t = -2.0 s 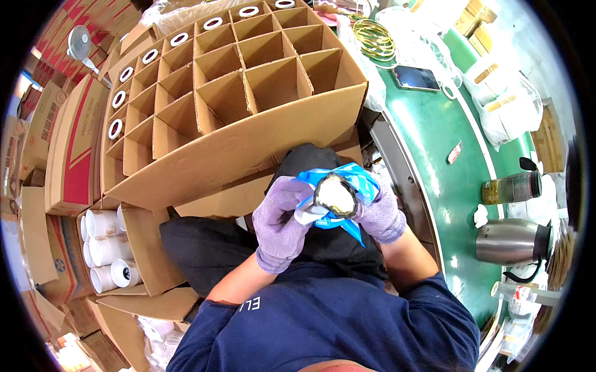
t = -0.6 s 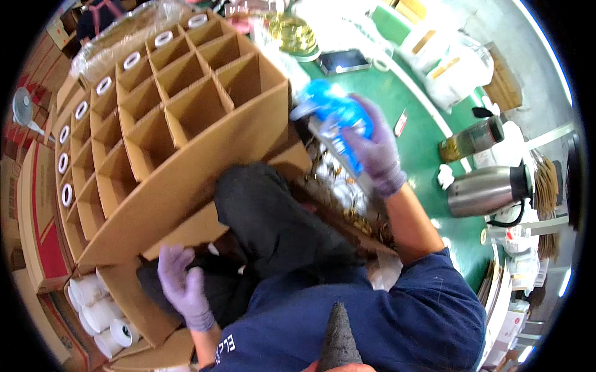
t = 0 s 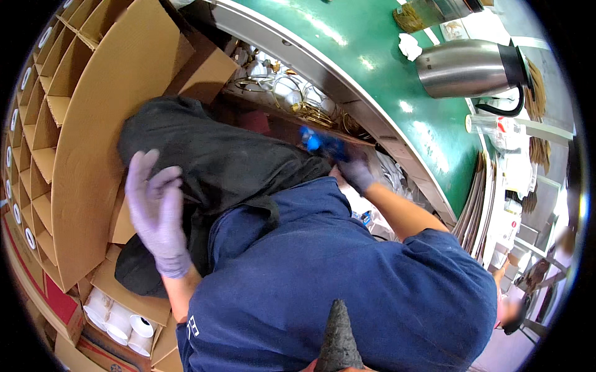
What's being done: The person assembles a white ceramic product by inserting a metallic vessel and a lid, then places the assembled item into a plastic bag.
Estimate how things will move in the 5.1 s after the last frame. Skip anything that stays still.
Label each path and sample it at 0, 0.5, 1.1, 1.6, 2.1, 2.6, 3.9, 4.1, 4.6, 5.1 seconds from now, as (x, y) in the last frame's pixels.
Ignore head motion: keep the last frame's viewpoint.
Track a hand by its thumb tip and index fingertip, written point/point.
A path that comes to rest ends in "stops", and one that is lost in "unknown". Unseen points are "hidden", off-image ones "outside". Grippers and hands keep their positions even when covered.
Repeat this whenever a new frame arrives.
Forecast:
white jug top with handle: hidden hidden hidden (241, 349) (227, 335) (116, 276) (154, 228) (159, 231) (176, 220) (178, 222)
gold trim ring: hidden hidden hidden hidden hidden hidden (140, 227) (162, 240) (185, 232) (177, 234)
left hand: (175, 190)/(147, 153) (369, 268)/(363, 217) (187, 338)/(172, 322) (225, 305)/(219, 301) (226, 333)/(230, 335) (166, 271)/(161, 261) (136, 250)/(109, 222) (178, 260)/(145, 239) (188, 262)/(166, 257) (188, 260)/(153, 230)
right hand: (335, 165)/(332, 153) (363, 157)/(368, 148) (239, 98)/(233, 88) (64, 137)/(60, 108) (91, 188)/(74, 185) (181, 264)/(150, 256) (166, 196)/(142, 204) (202, 222)/(162, 221) (223, 210)/(197, 187) (220, 223)/(176, 160)

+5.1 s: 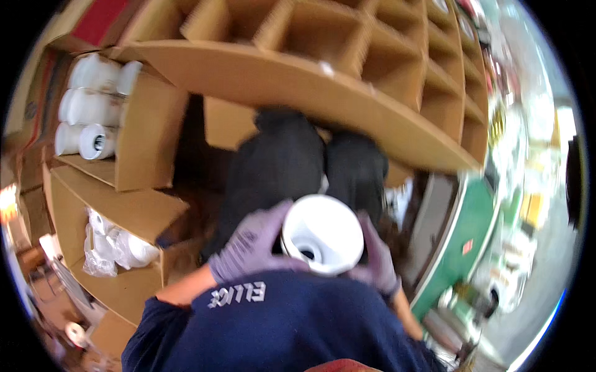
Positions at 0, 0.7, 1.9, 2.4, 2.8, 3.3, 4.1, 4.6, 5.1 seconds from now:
white jug top with handle: (321, 234) (326, 225) (316, 249) (363, 257) (393, 265) (316, 239) (321, 244) stops
gold trim ring: (317, 242) (323, 238) (316, 254) (395, 283) (366, 261) (327, 232) (325, 239) stops
shiny metallic flask liner: hidden outside (373, 192) (379, 218) (382, 235) (355, 200) (390, 216) (331, 227) (331, 227)
white printed jug base shell: hidden hidden hidden hidden hidden (72, 178) (95, 105) (279, 108) (439, 314)
left hand: (304, 264)/(298, 206) outside (289, 272)/(281, 207) (332, 284)/(342, 219) (367, 292)/(409, 230) (278, 246)/(274, 237) (99, 111)/(91, 107) (200, 217)/(215, 212) (362, 204)/(352, 95)
right hand: (339, 272)/(364, 213) (394, 198)/(412, 168) (419, 226)/(424, 186) (395, 268)/(388, 237) (419, 251)/(407, 225) (365, 224)/(374, 184) (423, 172)/(423, 165) (428, 172)/(385, 81) (420, 246)/(432, 141)

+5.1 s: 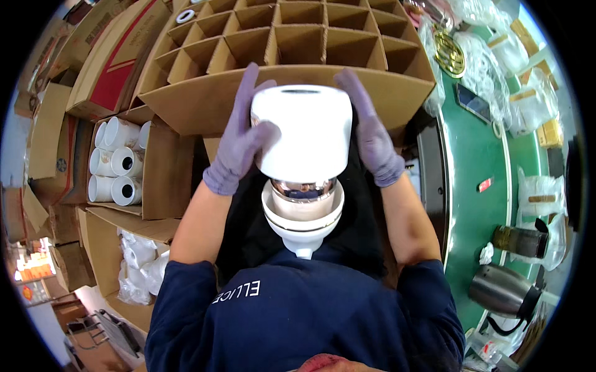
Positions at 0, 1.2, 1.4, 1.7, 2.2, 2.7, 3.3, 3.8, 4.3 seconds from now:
white jug top with handle: (303, 228) (304, 245) (306, 241) (301, 239) (301, 244) (305, 246) (273, 207) (252, 180) (246, 237)
gold trim ring: (303, 221) (306, 239) (312, 233) (302, 231) (300, 238) (303, 239) hidden hidden (248, 216)
white printed jug base shell: (302, 132) (310, 178) (319, 171) (296, 168) (295, 178) (290, 180) (298, 187) (335, 223) (248, 176)
left hand: (271, 126)/(254, 72) (308, 185)/(292, 145) (311, 193)/(299, 148) (255, 124)/(290, 116) (273, 156)/(276, 140) (281, 152)/(293, 124) (277, 142)/(300, 126) (276, 184)/(278, 169) (209, 235)/(216, 210)
right hand: (350, 145)/(343, 75) (337, 150)/(317, 149) (341, 139)/(318, 139) (329, 160)/(325, 126) (331, 165)/(317, 136) (328, 194)/(306, 135) (334, 186)/(317, 174) (349, 236)/(343, 207) (393, 176)/(397, 174)

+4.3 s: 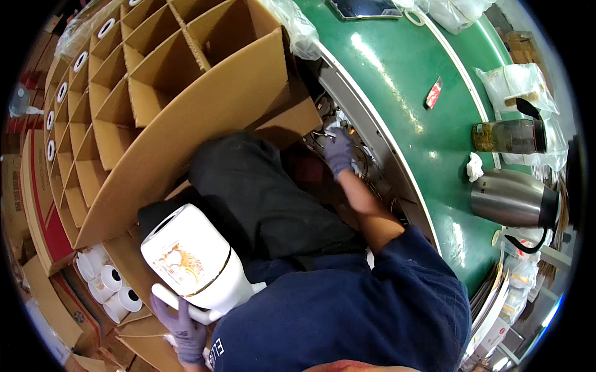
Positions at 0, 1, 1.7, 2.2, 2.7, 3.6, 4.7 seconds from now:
white jug top with handle: (226, 286) (227, 223) (224, 230) (231, 214) (200, 238) (246, 267) (246, 267)
gold trim ring: (212, 274) hidden hidden hidden hidden (220, 260) (220, 260)
white printed jug base shell: (184, 249) (230, 237) (183, 231) (189, 223) (177, 252) (195, 228) (195, 228)
white lid with gold lever: (331, 136) (186, 217) (193, 233) (209, 206) (177, 232) hidden hidden
clear plastic bag: hidden hidden hidden hidden hidden (208, 331) (97, 146)
left hand: (195, 312)/(183, 294) (223, 263)/(217, 252) (237, 266)/(220, 263) (238, 267)/(219, 264) (212, 265)/(200, 254) (217, 313)/(213, 310) (100, 212)/(79, 189)
right hand: (326, 135)/(329, 129) (235, 215)/(221, 216) (219, 231)/(172, 239) (238, 293)/(226, 242) (219, 253)/(186, 239) (217, 183)/(193, 160) (173, 74)/(167, 58)

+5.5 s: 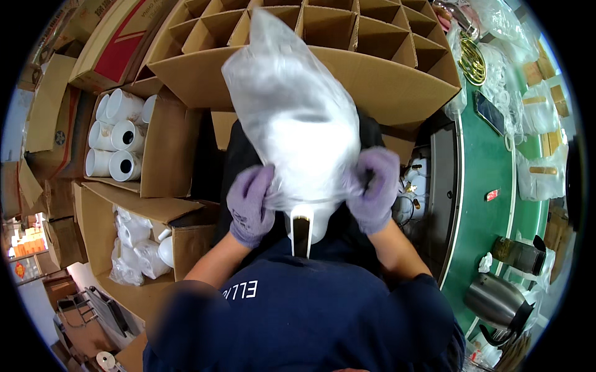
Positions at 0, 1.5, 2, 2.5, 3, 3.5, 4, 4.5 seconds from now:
white jug top with handle: (305, 219) (386, 129) hidden hidden hidden hidden hidden hidden
white printed jug base shell: (307, 158) (374, 77) hidden hidden hidden hidden hidden hidden
clear plastic bag: (293, 121) (393, 137) (540, 164) (540, 170) (540, 176) (540, 182) stops
white jug top with handle: hidden hidden hidden (187, 247) (96, 222) (310, 189) (315, 184) (315, 184)
gold trim ring: hidden hidden hidden hidden hidden hidden (467, 60) (316, 157)
left hand: (267, 190)/(259, 160) (196, 241)/(201, 234) (121, 198)/(122, 192) (167, 255)/(161, 260) (114, 238)/(104, 239) (280, 212)/(286, 168) (279, 171)/(284, 151) (272, 138)/(271, 91)
right hand: (347, 167)/(359, 155) (430, 143)/(430, 133) (546, 163)/(552, 171) unknown

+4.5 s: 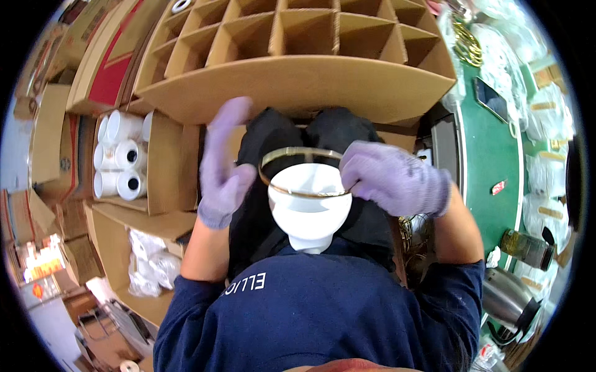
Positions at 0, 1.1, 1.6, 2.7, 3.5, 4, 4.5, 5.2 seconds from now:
gold trim ring: (305, 172) (308, 226) (304, 208) stops
white printed jug base shell: hidden hidden hidden (82, 155) (193, 10) outside stops
white printed jug base shell: hidden hidden hidden (106, 183) (151, 28) stops
shiny metallic flask liner: outside outside outside outside outside outside (314, 52) (354, 127)
left hand: (253, 167)/(247, 119) (293, 246)/(272, 218) (160, 178)/(157, 160) (97, 171)/(96, 169) (142, 26)/outside (372, 43)/outside (347, 124)/(237, 29) (324, 184)/(323, 54)
right hand: (362, 181)/(358, 175) (332, 242)/(338, 223) (389, 137)/(388, 117) (384, 20)/(378, 7) outside unknown

